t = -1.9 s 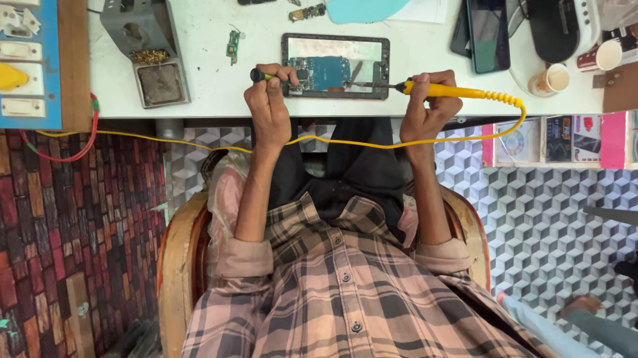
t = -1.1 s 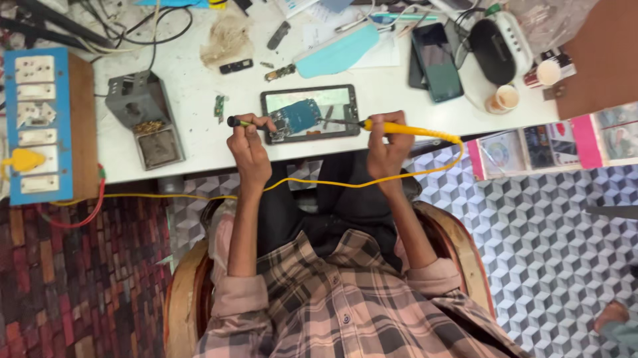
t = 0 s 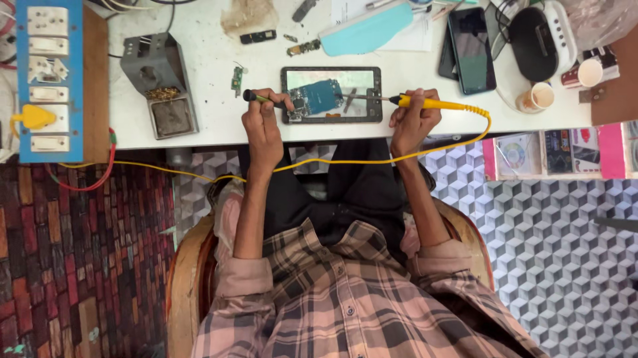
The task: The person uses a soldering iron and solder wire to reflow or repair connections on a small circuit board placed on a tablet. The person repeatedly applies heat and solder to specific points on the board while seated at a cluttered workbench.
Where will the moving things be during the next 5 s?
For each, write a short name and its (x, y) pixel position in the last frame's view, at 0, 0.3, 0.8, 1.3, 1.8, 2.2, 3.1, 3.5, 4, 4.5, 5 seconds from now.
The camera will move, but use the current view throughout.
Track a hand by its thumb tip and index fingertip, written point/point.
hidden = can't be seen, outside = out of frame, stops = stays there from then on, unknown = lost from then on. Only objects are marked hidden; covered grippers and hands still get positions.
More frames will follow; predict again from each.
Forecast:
yellow soldering iron: (419, 102) (415, 102) (424, 90) (422, 98) (420, 98) (420, 101) (420, 99) (418, 102) (421, 99) stops
right hand: (422, 92)/(412, 99) (413, 84)/(409, 96) (432, 75)/(419, 84) (429, 83)/(415, 95) (426, 84)/(414, 95) (427, 86)/(416, 97) (428, 86)/(415, 95) (425, 87)/(413, 99) (429, 86)/(415, 93) stops

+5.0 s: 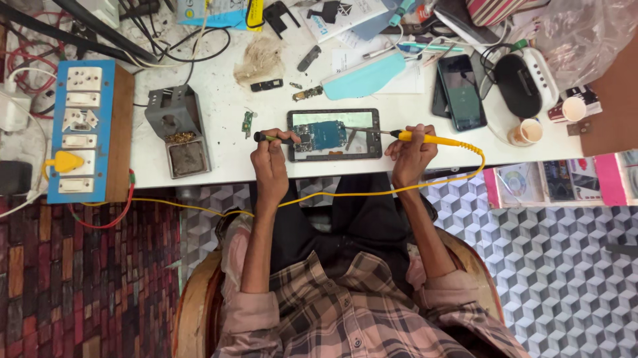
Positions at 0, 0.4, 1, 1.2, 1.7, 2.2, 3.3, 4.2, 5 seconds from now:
right hand: (423, 127)/(410, 133) (423, 125)/(409, 133) (424, 113)/(413, 121) (424, 117)/(412, 125) (429, 119)/(414, 127) (421, 121)/(410, 117) (421, 130)/(420, 136) (417, 127)/(413, 134) (437, 125)/(427, 134)

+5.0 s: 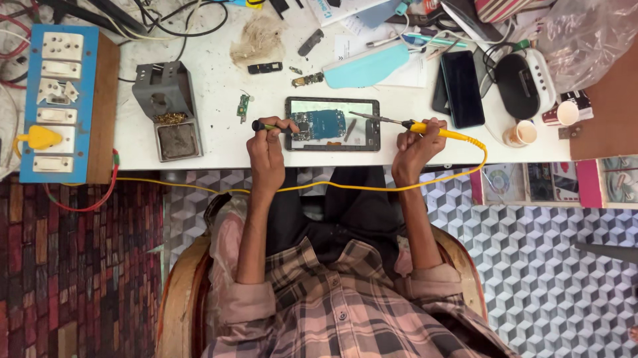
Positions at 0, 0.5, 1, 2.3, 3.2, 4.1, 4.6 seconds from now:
yellow soldering iron: (427, 129) (416, 131) (417, 130) (412, 129) (408, 115) (409, 117) (405, 102)
right hand: (437, 120)/(427, 128) (428, 120)/(418, 128) (428, 120)/(418, 127) (420, 116)/(412, 126) (397, 98)/(401, 115) (398, 100)/(400, 117) (389, 86)/(400, 110)

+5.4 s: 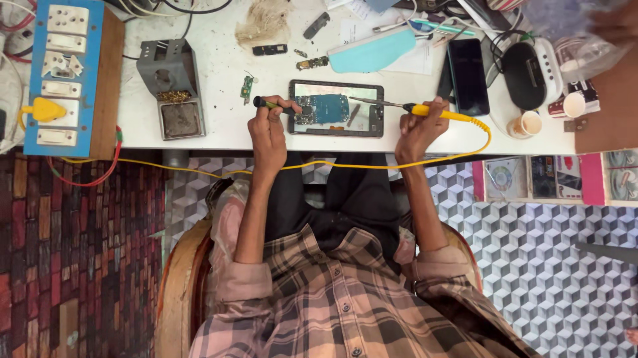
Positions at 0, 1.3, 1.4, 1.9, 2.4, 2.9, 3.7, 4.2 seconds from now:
yellow soldering iron: (429, 111) (419, 117) (419, 118) (421, 119) (419, 117) (417, 116) (398, 100) (390, 94)
right hand: (441, 97)/(429, 109) (431, 104)/(421, 115) (431, 105)/(421, 116) (434, 108)/(423, 118) (432, 107)/(420, 115) (428, 105)/(418, 114) (386, 80)/(398, 106) (369, 79)/(382, 94)

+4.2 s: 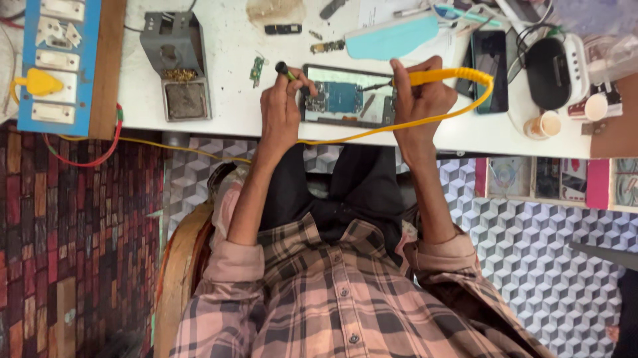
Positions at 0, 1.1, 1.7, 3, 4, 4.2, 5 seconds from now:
yellow soldering iron: (417, 78) (433, 100) (451, 116) (446, 106) (427, 104) (420, 109) (431, 109)
right hand: (395, 60)/(408, 77) (434, 83)/(426, 102) (462, 104)/(448, 115) (454, 87)/(445, 105) (414, 85)/(426, 114) (407, 88)/(421, 119) (427, 91)/(429, 115)

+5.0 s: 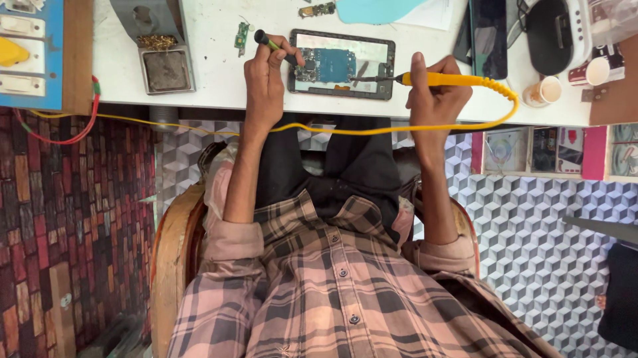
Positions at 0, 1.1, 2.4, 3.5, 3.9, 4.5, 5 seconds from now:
yellow soldering iron: (423, 79) (449, 88) (397, 76) (399, 74) (400, 74) stops
left hand: (281, 47)/(292, 50) (281, 49)/(292, 54) (282, 50)/(295, 55) (280, 45)/(292, 50) (279, 46)/(290, 50) (272, 49)/(283, 51) (268, 39)/(283, 44)
right hand: (418, 58)/(420, 86) (463, 81)/(443, 84) (397, 66)/(388, 65) (398, 61)/(388, 65) (399, 62)/(387, 66) (406, 60)/(392, 64) (404, 64)/(391, 70)

